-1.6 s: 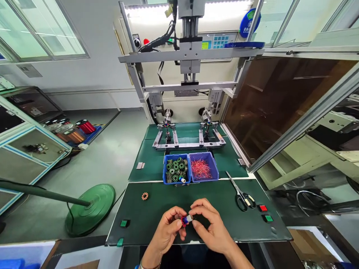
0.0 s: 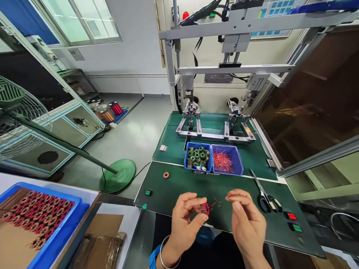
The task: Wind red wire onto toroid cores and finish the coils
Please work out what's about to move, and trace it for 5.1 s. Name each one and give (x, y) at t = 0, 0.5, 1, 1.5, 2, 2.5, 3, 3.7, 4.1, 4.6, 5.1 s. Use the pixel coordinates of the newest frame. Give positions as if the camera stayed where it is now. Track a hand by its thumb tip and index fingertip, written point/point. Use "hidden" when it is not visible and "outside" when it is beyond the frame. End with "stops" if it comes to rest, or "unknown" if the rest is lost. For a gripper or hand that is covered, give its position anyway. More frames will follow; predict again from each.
red wire-wound toroid core: (205, 209) (211, 210) (210, 210) (208, 210) (206, 211) (211, 220) (213, 220) (217, 230) hidden hidden hidden
left hand: (207, 216)/(197, 197) (213, 216)/(213, 206) (208, 212)/(212, 204) (211, 213)/(206, 207) (207, 207)/(206, 205) (213, 221)/(213, 215) (209, 216)/(211, 212) (213, 221)/(222, 218) (225, 230)/(224, 240) (221, 221)/(224, 236) (222, 203)/(222, 210)
right hand: (231, 203)/(227, 202) (211, 214)/(210, 207) (212, 211)/(215, 213) (215, 209)/(214, 214) (217, 216)/(215, 217) (220, 212)/(215, 214) (229, 214)/(221, 205) (220, 218)/(216, 226) (220, 217)/(218, 225) (217, 214)/(214, 218) (242, 196)/(240, 190)

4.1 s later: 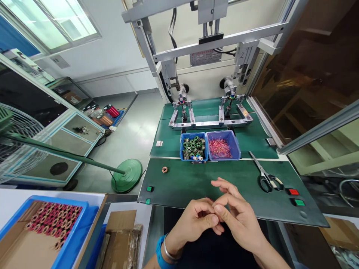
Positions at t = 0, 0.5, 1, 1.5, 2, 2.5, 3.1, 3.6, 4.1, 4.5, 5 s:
red wire-wound toroid core: hidden hidden hidden (208, 169) hidden hidden (221, 163) (212, 187) (213, 197) (217, 203) (219, 205)
black-handled scissors: (265, 174) (265, 174) (265, 174) (270, 177) (253, 168) (245, 155) (252, 164) (262, 182) stops
left hand: (220, 217)/(222, 226) (216, 208)/(221, 222) (217, 190)/(219, 197) (209, 161)/(211, 166) (218, 149)/(219, 157) (230, 148)/(223, 154) (226, 155)/(223, 163) (212, 179)/(215, 184) (208, 197)/(214, 183) (211, 200)/(218, 198) (209, 201)/(225, 198)
right hand: (215, 204)/(214, 213) (212, 202)/(210, 206) (239, 181)/(238, 175) (272, 183)/(272, 180) (254, 178)/(242, 168) (240, 160)/(233, 158) (252, 173)/(243, 168) (239, 189)/(238, 181) (215, 202)/(213, 190) (223, 202)/(215, 198) (226, 200)/(221, 204)

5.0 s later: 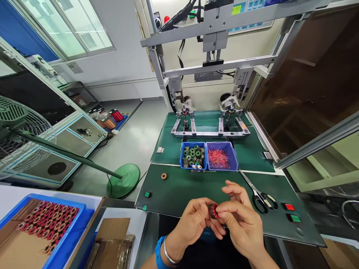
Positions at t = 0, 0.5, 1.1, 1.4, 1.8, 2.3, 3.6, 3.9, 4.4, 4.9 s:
red wire-wound toroid core: (215, 212) (211, 213) (209, 210) (209, 211) (211, 213) (213, 218) (189, 203) (195, 206) (199, 223) hidden
left hand: (206, 207)/(221, 206) (206, 212)/(216, 205) (206, 214)/(210, 202) (208, 219)/(209, 203) (212, 227)/(210, 206) (210, 218)/(217, 210) (191, 205)/(190, 197) (194, 200)/(196, 201) (205, 215)/(203, 226) (160, 186)/(159, 181)
right hand: (221, 208)/(217, 212) (217, 211)/(213, 211) (216, 212)/(211, 217) (217, 213)/(213, 217) (219, 213)/(215, 213) (219, 213)/(215, 223) (194, 204)/(194, 203) (198, 206)/(198, 206) (196, 212)/(196, 217) (189, 209)/(188, 208)

